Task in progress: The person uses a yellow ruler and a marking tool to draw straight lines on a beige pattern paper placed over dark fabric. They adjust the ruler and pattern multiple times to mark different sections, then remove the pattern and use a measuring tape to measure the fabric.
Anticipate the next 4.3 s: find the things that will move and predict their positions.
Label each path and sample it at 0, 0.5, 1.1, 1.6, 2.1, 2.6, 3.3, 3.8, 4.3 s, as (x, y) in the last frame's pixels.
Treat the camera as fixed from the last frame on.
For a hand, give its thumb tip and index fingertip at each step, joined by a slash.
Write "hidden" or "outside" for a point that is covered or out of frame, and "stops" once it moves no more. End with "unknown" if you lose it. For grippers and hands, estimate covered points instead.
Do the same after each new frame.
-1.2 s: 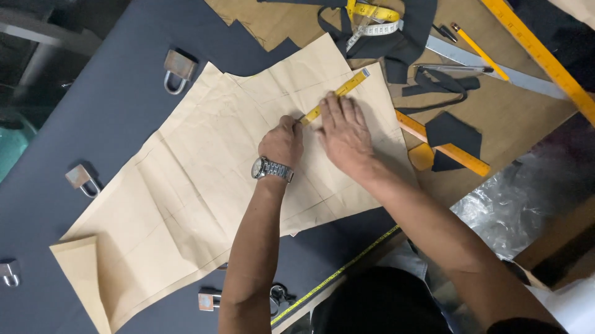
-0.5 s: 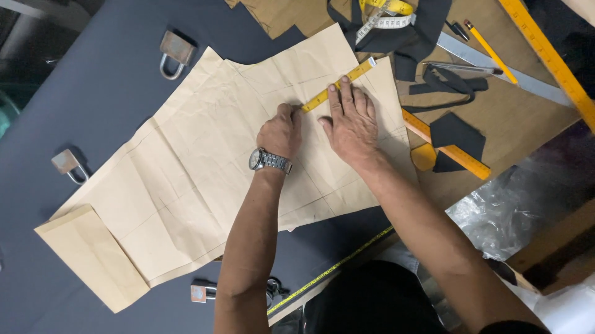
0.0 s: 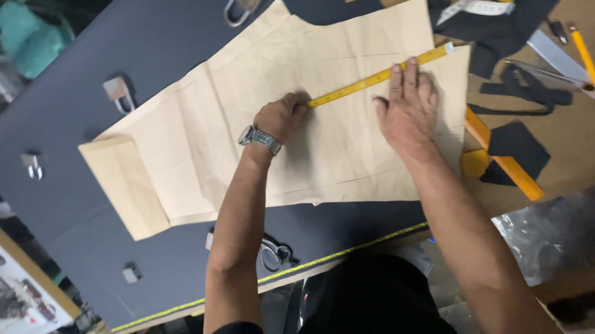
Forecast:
beige pattern paper: (284, 125) (284, 125) (284, 125) (284, 125) (284, 125) (284, 125) (277, 123) (290, 118) (303, 112)
yellow and white measuring tape: (335, 95) (320, 102) (276, 126) (270, 131) (276, 130) (265, 134) (213, 190) (220, 238) (227, 227)
left hand: (304, 109)/(304, 104) (289, 112)/(284, 112) (242, 144)/(237, 146) (239, 144)/(235, 145) (243, 148)/(234, 147) (248, 150)/(236, 144) (208, 203)/(214, 197) (179, 244)/(182, 230) (133, 216)/(121, 223)
right hand: (372, 100)/(397, 64) (374, 101)/(397, 65) (373, 102)/(398, 67) (373, 104)/(397, 68) (373, 103)/(397, 68) (408, 102)/(431, 79) (446, 115)/(473, 116) unknown

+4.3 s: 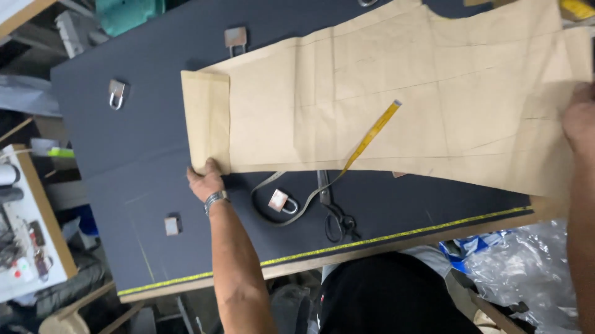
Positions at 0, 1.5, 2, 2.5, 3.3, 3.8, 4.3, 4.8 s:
beige pattern paper: (386, 102) outside outside hidden hidden hidden hidden outside
yellow and white measuring tape: (330, 184) (330, 184) (330, 184) (330, 184) (301, 164) (310, 165) (285, 192) (256, 237)
black-handled tailor scissors: (332, 209) (332, 209) (332, 209) (332, 209) (317, 196) (301, 214) (299, 219) (296, 234)
left hand: (209, 159)/(189, 167) (424, 169)/(426, 141) (350, 188)/(340, 169) (346, 181)/(324, 153) (323, 216)/(304, 198) (298, 237)/(290, 222) (296, 237)/(290, 222) (298, 243)/(292, 226)
right hand: (572, 85)/(587, 84) outside outside unknown

